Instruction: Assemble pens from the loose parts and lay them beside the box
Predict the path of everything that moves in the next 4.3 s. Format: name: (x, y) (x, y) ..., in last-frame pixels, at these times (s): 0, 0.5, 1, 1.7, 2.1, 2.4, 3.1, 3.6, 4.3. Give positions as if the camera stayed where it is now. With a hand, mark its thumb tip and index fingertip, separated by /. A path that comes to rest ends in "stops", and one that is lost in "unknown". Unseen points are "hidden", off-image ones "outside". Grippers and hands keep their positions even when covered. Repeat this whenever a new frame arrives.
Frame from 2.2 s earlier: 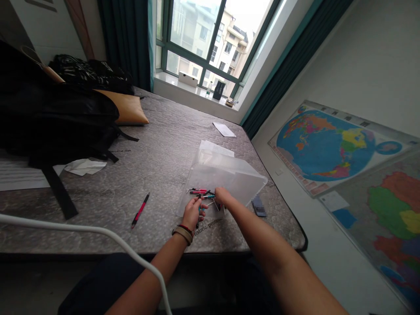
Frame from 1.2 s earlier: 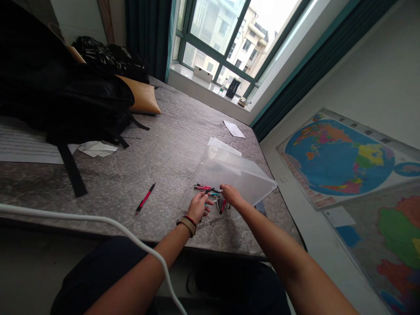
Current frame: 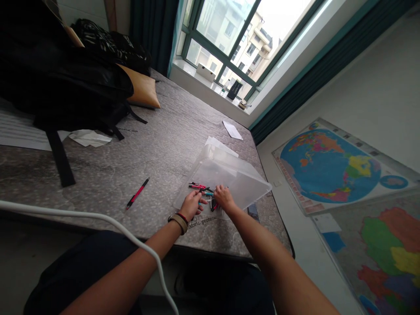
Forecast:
teal pen with black grip: hidden (205, 193) (206, 196) (209, 201) (213, 207) (213, 209) (217, 215) (219, 217) (218, 222)
left hand: (204, 192)/(205, 194) (207, 194)/(209, 195) (210, 198)/(211, 196) (210, 203)/(214, 198) (212, 210)/(216, 205) (213, 213)/(217, 209) (219, 216)/(217, 227) (217, 221)/(219, 220) (217, 225)/(217, 223)
right hand: (217, 194)/(216, 194) (213, 185)/(213, 183) (213, 193)/(211, 192) (216, 200)/(217, 201) (217, 207)/(222, 215) (218, 209)/(220, 214) (222, 213)/(225, 222) (222, 212)/(227, 225) (226, 205)/(225, 219)

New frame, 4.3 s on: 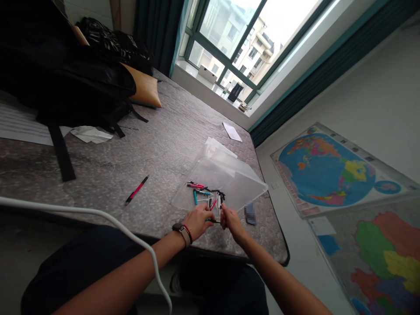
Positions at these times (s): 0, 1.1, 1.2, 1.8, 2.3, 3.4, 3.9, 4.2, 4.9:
teal pen with black grip: (215, 220) (215, 219) (215, 220) (214, 218) (207, 208) (208, 207) (210, 205) (213, 208) (215, 210)
left hand: (214, 224)/(214, 221) (207, 220)/(210, 212) (207, 221)/(210, 217) (205, 225)/(207, 222) (199, 214)/(199, 210) (199, 214)/(199, 210) (202, 213)/(203, 208) (204, 215)/(206, 210) (206, 218)/(208, 213)
right hand: (223, 204)/(222, 218) (213, 191)/(212, 191) (214, 190)/(213, 190) (210, 195)/(211, 196) (219, 201)/(219, 202) (220, 204)/(218, 205) (219, 199)/(220, 200) (220, 196)/(227, 207) (221, 201)/(225, 207)

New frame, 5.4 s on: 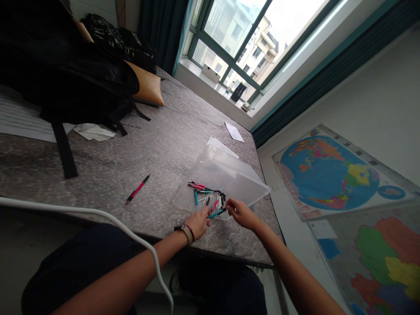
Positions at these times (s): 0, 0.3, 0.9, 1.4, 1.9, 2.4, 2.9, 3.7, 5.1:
teal pen with black grip: (217, 214) (218, 218) (218, 221) (226, 267) (168, 272) (156, 229) (159, 208) (141, 194) (150, 174)
left hand: (207, 221)/(212, 216) (208, 223)/(213, 220) (209, 225)/(210, 223) (216, 270)/(213, 264) (157, 292)/(146, 288) (138, 250)/(131, 245) (155, 228)/(152, 216) (149, 181)/(145, 177) (143, 184)/(148, 174)
right hand: (227, 206)/(228, 209) (228, 209)/(230, 215) (233, 222)/(235, 234) (240, 264)/(237, 272) (236, 253)/(230, 251) (236, 228)/(235, 226) (236, 222)/(234, 221) stops

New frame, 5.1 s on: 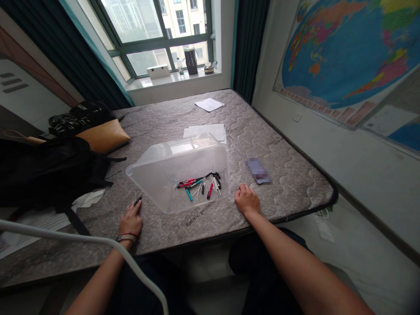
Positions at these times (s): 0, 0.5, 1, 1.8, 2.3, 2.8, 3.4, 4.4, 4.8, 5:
teal pen with black grip: (137, 202) (133, 214) (137, 211) stops
teal pen barrel: (189, 194) (189, 194) (189, 194) (189, 194) (189, 194) (189, 194) (190, 196) (175, 206) (175, 204) (179, 203)
left hand: (138, 213)/(140, 202) (127, 236)/(132, 216) (132, 227)/(136, 213) (132, 227)/(135, 214) (157, 234)/(161, 227) (190, 207)/(195, 201) (188, 197)/(191, 197) (171, 205)/(173, 202) (170, 200)/(171, 197) (172, 197)/(173, 196)
right hand: (240, 191)/(240, 190) (240, 191)/(240, 190) (239, 191)/(240, 190) (240, 191)/(240, 190) (240, 191)/(240, 190) (240, 191)/(240, 187) (240, 191)/(240, 186) (240, 196)/(239, 191) (216, 201)/(219, 203) (193, 190)/(196, 190)

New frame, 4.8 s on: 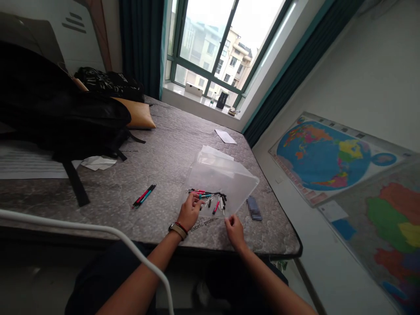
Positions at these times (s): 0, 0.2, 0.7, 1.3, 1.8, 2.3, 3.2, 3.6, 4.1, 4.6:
teal pen barrel: (199, 206) (201, 206) (207, 204) (207, 204) (210, 206) (199, 205) (200, 203) (201, 203) (203, 199) (199, 201)
left hand: (203, 201)/(201, 199) (203, 200)/(200, 199) (210, 205)/(208, 205) (211, 206)/(210, 204) (214, 208)/(213, 206) (200, 202)/(205, 203) unknown
right hand: (227, 218)/(228, 221) (209, 201)/(210, 202) (207, 197)/(207, 194) (204, 194)/(202, 193) (205, 193)/(203, 194) (211, 191)/(211, 188) (205, 203)/(203, 197) (205, 199)/(204, 196) (204, 196)/(203, 197) (210, 198)/(206, 198)

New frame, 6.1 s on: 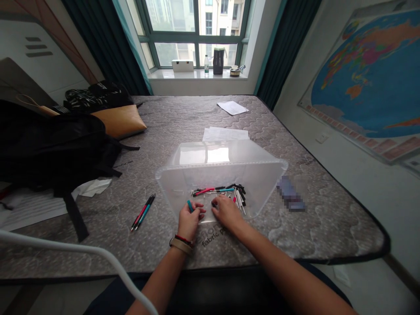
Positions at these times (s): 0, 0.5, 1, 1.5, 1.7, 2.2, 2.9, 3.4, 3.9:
teal pen barrel: (191, 207) (190, 205) (200, 208) (204, 212) (203, 213) (191, 210) stops
black pen grip piece: (215, 204) (207, 198) (207, 213) (209, 218) (209, 217) (201, 207) stops
thin white ink refill: hidden hidden hidden hidden hidden (213, 204) (210, 205) (211, 202) (220, 196)
left hand: (203, 210)/(194, 209) (204, 199)/(199, 201) (207, 203)/(209, 209) (212, 207)/(214, 212) (212, 207)/(213, 210) (200, 204)/(202, 205) (200, 207)/(201, 205) (200, 206)/(202, 205) (200, 203)/(203, 202)
right hand: (214, 209)/(212, 205) (209, 202)/(209, 198) (217, 192)/(215, 191) (214, 193)/(214, 194) (215, 195)/(215, 195) (211, 200)/(214, 202) (210, 207)/(208, 208) (211, 202)/(209, 197) (212, 196)/(207, 199)

